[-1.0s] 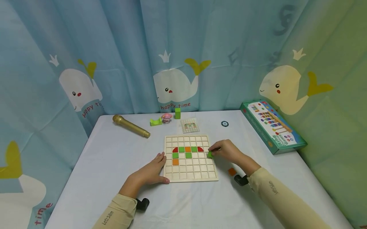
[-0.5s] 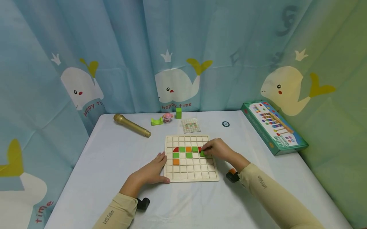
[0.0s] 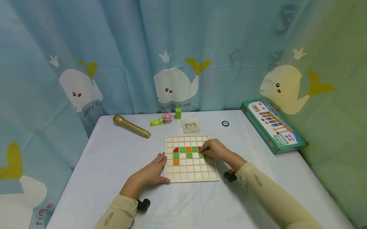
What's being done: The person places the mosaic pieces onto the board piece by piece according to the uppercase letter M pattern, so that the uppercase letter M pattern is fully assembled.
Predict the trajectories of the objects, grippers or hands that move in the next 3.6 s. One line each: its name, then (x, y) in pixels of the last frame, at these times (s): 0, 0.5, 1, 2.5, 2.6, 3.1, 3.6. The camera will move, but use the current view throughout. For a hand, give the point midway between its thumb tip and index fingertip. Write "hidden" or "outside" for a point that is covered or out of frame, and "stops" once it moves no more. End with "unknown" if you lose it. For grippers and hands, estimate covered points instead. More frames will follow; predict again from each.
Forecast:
orange square mosaic tile: (232, 171) (232, 171) (232, 171) (234, 171) (235, 171) (231, 169) (219, 163)
right hand: (208, 154) (209, 154) (223, 155) (241, 172) (241, 172) (239, 168) (228, 161)

